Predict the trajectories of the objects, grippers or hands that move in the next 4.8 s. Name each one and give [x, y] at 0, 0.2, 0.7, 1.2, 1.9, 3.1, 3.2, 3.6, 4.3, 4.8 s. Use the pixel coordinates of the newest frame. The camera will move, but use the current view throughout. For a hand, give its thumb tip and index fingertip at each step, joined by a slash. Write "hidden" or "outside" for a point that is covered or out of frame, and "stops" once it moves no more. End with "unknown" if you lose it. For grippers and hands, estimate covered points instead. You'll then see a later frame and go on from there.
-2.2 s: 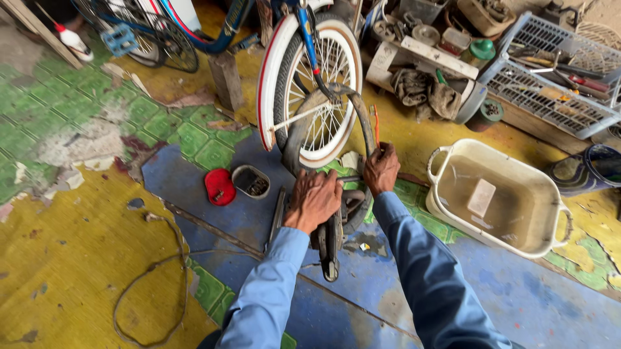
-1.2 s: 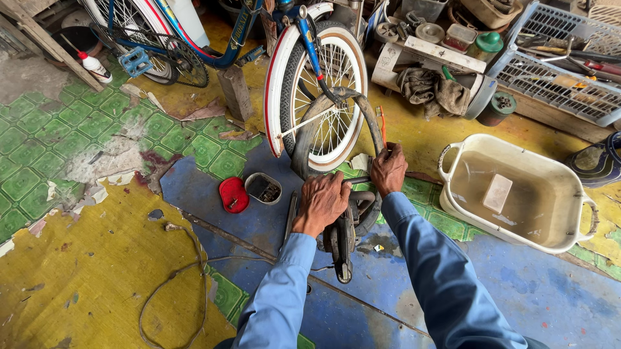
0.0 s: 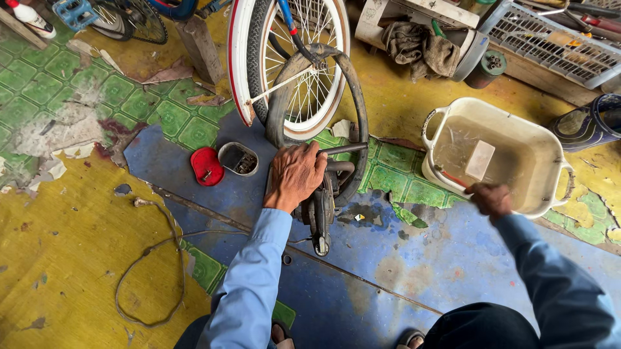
orange toothbrush: [454, 180] [436, 182] [351, 187] [341, 185] [341, 187] [358, 186] [379, 183] [461, 150] [477, 168] [402, 183]
right hand: [472, 178]/[462, 185] [450, 186]/[441, 194] [371, 196]/[367, 195] [360, 194]/[355, 188] [362, 195]/[355, 188] [375, 191]/[373, 192] [396, 184]/[393, 186] [467, 159]/[463, 161] [491, 168]/[485, 175] [426, 176]/[421, 187]

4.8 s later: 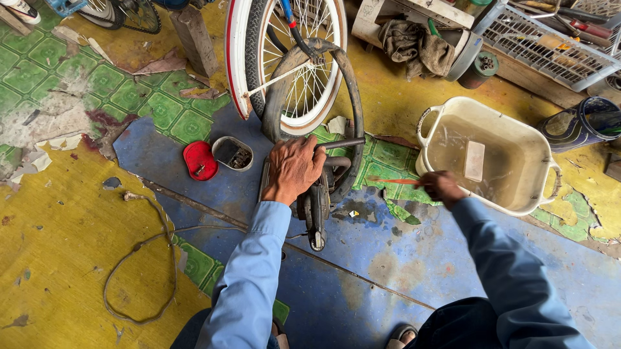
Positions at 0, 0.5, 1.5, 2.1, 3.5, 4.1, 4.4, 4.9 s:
orange toothbrush: [396, 180] [342, 180] [338, 180] [338, 180] [335, 173] [341, 170] [354, 175] [426, 139]
right hand: [419, 174]/[414, 184] [356, 179]/[352, 179] [357, 189]/[349, 178] [358, 189]/[351, 180] [347, 185]/[341, 170] [351, 182]/[344, 170] [373, 185]/[370, 181] [449, 148]/[441, 147]

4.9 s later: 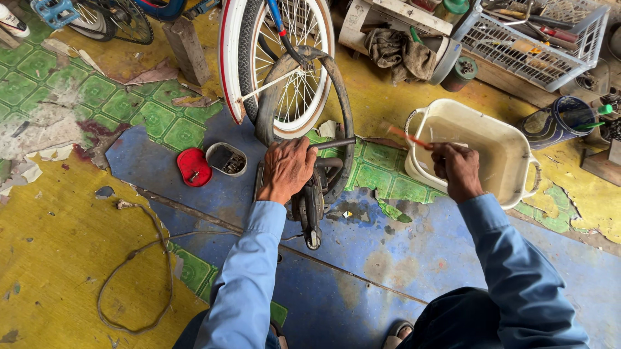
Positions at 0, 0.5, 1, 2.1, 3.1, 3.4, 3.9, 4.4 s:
orange toothbrush: [413, 140] [367, 113] [451, 172] [367, 149] [356, 147] [352, 149] [398, 126] [426, 131]
left hand: [314, 148]/[304, 150] [315, 148]/[305, 148] [311, 149]/[302, 148] [320, 144]/[310, 152] [339, 141]/[327, 151] [338, 141]/[326, 150] [332, 142]/[320, 151] [318, 143]/[310, 148]
right hand: [435, 148]/[428, 147] [386, 132]/[385, 125] [458, 168]/[456, 169] [385, 148]/[381, 150] [353, 143]/[356, 144] [354, 144]/[352, 142] [413, 137]/[411, 136] [440, 151]/[432, 151]

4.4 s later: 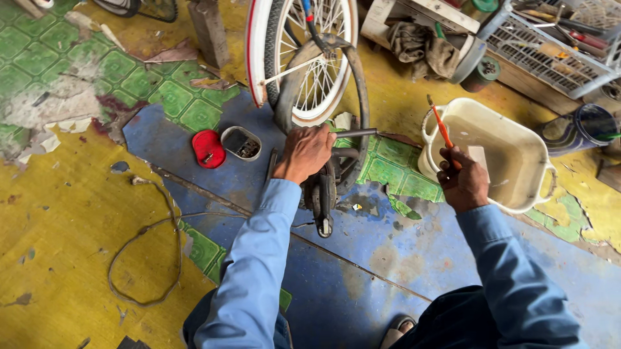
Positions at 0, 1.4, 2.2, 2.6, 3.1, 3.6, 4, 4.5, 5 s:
orange toothbrush: [442, 130] [418, 144] stops
right hand: [455, 151]/[447, 150] [432, 162]/[428, 158] stops

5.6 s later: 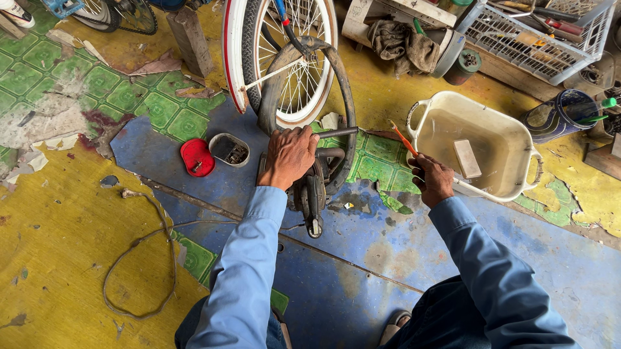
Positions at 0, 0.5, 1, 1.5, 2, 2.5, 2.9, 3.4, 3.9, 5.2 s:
orange toothbrush: [405, 140] [406, 141] [449, 149] [444, 171] [446, 170] [448, 164] [458, 153] [442, 165] [365, 172] [336, 170]
right hand: [420, 157]/[416, 155] [421, 156]/[417, 154] [458, 158]/[456, 157] [456, 172]/[454, 173] [458, 170]/[456, 172] [463, 167]/[460, 168] [478, 157]/[472, 160] [457, 161]/[452, 165] [389, 166]/[385, 168] [355, 178]/[349, 170]

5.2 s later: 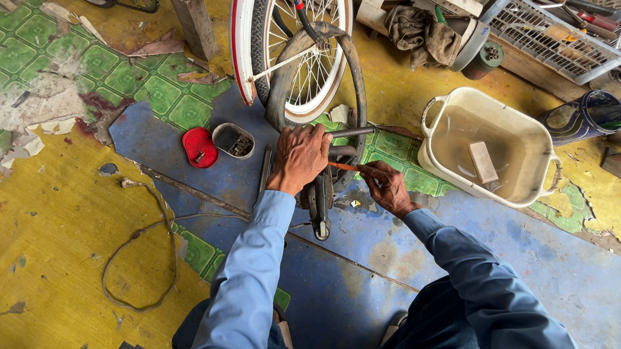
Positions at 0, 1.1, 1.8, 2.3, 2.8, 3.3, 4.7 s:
orange toothbrush: [343, 167] [342, 167] [342, 170] [405, 148] [488, 142] stops
right hand: [363, 175]/[358, 167] [362, 178]/[357, 169] [364, 178]/[358, 170] [427, 150]/[427, 145] [426, 177]/[431, 170] [421, 195]/[425, 186] [377, 108]/[375, 102]

